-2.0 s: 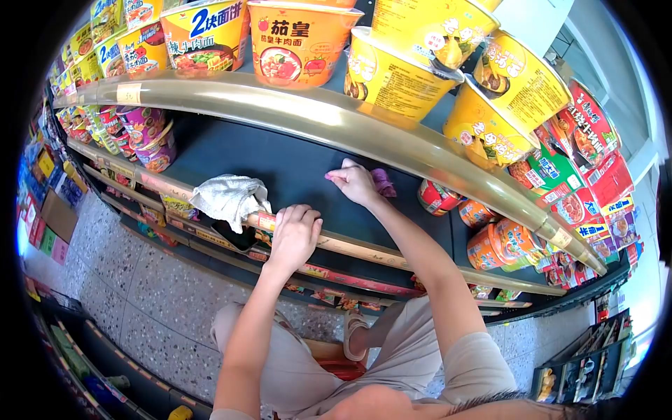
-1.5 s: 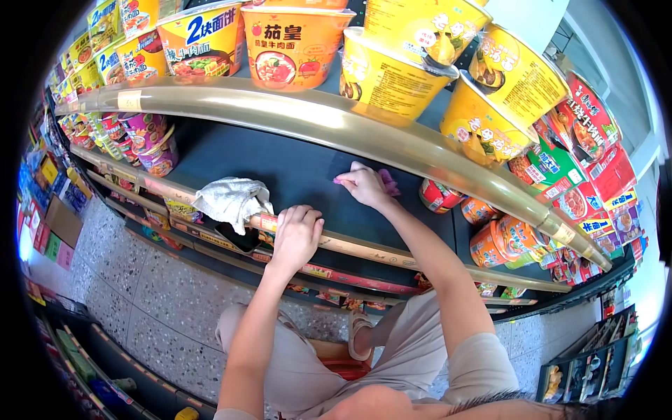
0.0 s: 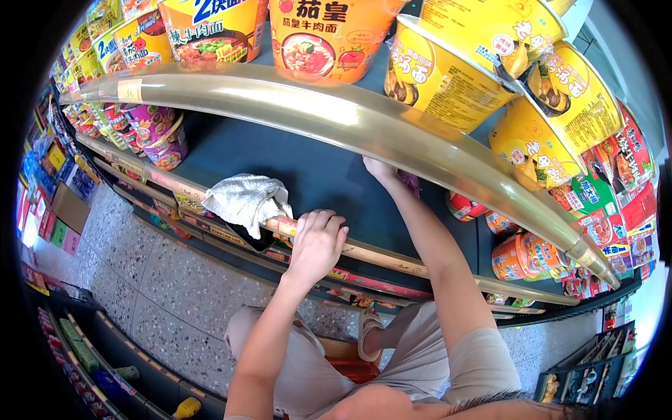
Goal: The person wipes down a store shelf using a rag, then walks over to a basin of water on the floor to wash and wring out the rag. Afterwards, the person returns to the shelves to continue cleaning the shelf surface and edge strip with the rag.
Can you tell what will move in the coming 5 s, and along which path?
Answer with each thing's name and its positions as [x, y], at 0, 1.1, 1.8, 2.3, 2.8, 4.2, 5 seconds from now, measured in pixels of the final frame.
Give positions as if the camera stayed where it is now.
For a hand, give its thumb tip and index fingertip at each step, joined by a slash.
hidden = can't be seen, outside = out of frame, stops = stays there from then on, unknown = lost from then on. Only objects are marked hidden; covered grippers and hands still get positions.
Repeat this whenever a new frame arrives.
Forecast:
right hand: [363, 147]/[370, 141] [353, 171]/[350, 166] [351, 175]/[348, 171] [357, 146]/[360, 141] [359, 142]/[362, 137] [346, 170]/[344, 167] [355, 140]/[360, 136]

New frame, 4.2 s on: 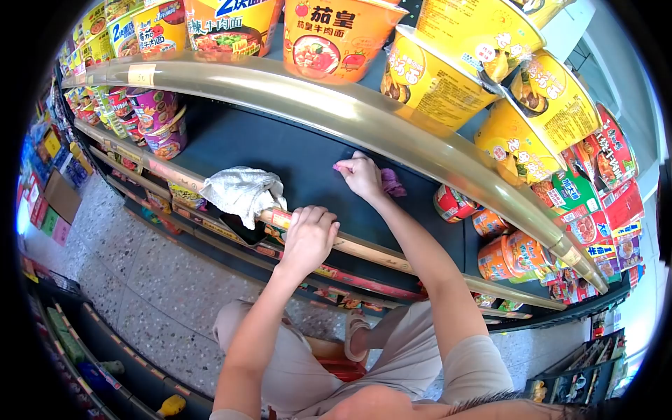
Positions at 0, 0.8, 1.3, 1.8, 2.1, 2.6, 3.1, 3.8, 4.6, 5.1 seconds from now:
purple rag: [390, 182] [389, 176] [389, 176] [388, 178] [390, 179] [406, 187] [412, 200] [401, 191] [408, 201] [409, 206]
left hand: [335, 224]/[332, 217] [335, 224]/[332, 215] [336, 224]/[333, 216] [335, 224]/[333, 217] [335, 224]/[334, 217] [335, 223]/[333, 217] [318, 232]/[320, 223] [311, 242]/[301, 212] [308, 237]/[303, 215] [307, 237]/[302, 215]
right hand: [340, 168]/[338, 166] [349, 142]/[354, 138] [342, 155]/[341, 152] [337, 174]/[333, 169] [342, 179]/[337, 174] [366, 194]/[361, 190] [369, 209]/[365, 204] [348, 176]/[344, 172] [362, 207]/[356, 203] [365, 216]/[359, 210]

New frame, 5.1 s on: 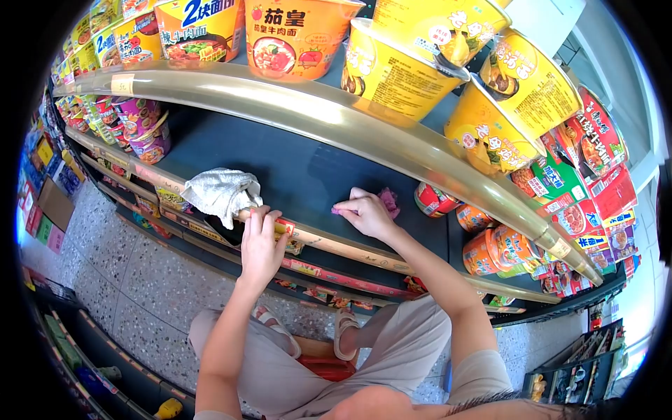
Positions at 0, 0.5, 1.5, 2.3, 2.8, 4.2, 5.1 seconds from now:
purple rag: [386, 202] [378, 191] [380, 199] [379, 205] [370, 192] [374, 203] [367, 191]
right hand: [342, 213]/[336, 208] [327, 182]/[322, 178] [330, 205]/[325, 201] [325, 208]/[323, 206] [316, 176]/[312, 174] [328, 233]/[321, 229] [312, 178]/[309, 176]

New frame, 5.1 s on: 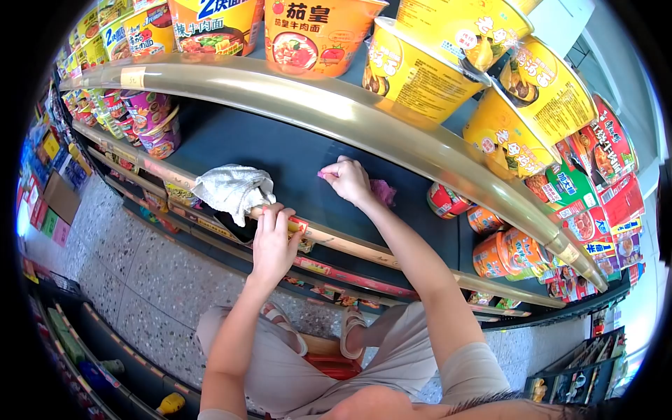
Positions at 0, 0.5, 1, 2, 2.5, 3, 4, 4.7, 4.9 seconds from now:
purple rag: [380, 191] [379, 193] [371, 201] [375, 198] [378, 199] [375, 197] [423, 222] [391, 207] [377, 212]
left hand: [296, 234]/[290, 212] [297, 234]/[290, 212] [296, 235]/[290, 214] [297, 234]/[291, 213] [296, 234]/[290, 213] [298, 234]/[291, 213] [318, 231]/[315, 216] [372, 216]/[375, 212] [370, 202]/[373, 201]
right hand: [326, 176]/[322, 174] [322, 180]/[319, 178] [312, 210]/[307, 207] [335, 233]/[324, 229] [334, 224]/[326, 220] [318, 196]/[314, 193] [416, 209]/[410, 202] [421, 190]/[414, 177] [395, 207]/[385, 194]

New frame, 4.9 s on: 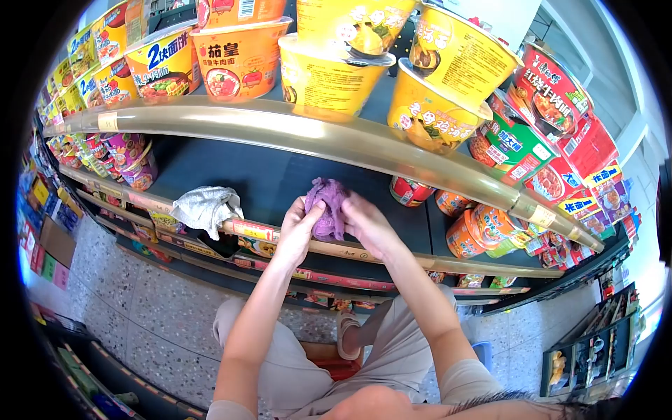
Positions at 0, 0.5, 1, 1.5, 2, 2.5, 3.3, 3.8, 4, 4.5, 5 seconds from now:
purple rag: [328, 207] [334, 212] [334, 209] [345, 201] [343, 206] [335, 210] [340, 197] [337, 193] [332, 188] [323, 186] [334, 190]
left hand: [318, 199]/[323, 198] [289, 185]/[299, 190] [273, 186]/[272, 180] [286, 196]/[286, 185] [309, 187]/[310, 194] [324, 190]/[320, 184] [303, 224]/[300, 219] [297, 231]/[294, 228] [298, 231]/[295, 228] [300, 234]/[295, 231] [301, 235]/[295, 235]
right hand: [342, 200]/[335, 190] [372, 196]/[362, 199] [395, 187]/[384, 197] [417, 189]/[414, 178] [381, 199]/[390, 190] [347, 205]/[339, 198] [294, 194]/[286, 183] [291, 188]/[279, 184] [283, 182]/[274, 181] [277, 178]/[265, 174] [291, 193]/[280, 190]

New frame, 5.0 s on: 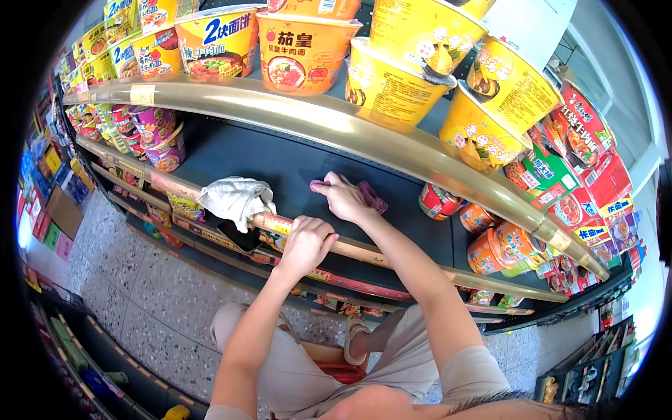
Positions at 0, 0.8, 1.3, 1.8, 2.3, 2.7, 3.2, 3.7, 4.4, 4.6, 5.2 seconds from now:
purple rag: [368, 195] [358, 188] [354, 185] [361, 189] [362, 188] [355, 180] [355, 179] [364, 188] [359, 177] stops
right hand: [325, 194]/[314, 189] [314, 172]/[304, 168] [313, 170]/[301, 165] [326, 185]/[313, 181] [326, 180]/[312, 175] [318, 163]/[307, 156] [318, 167]/[307, 162] [330, 186]/[319, 182] [321, 160]/[314, 155] [322, 155]/[316, 149] [320, 162]/[312, 154]

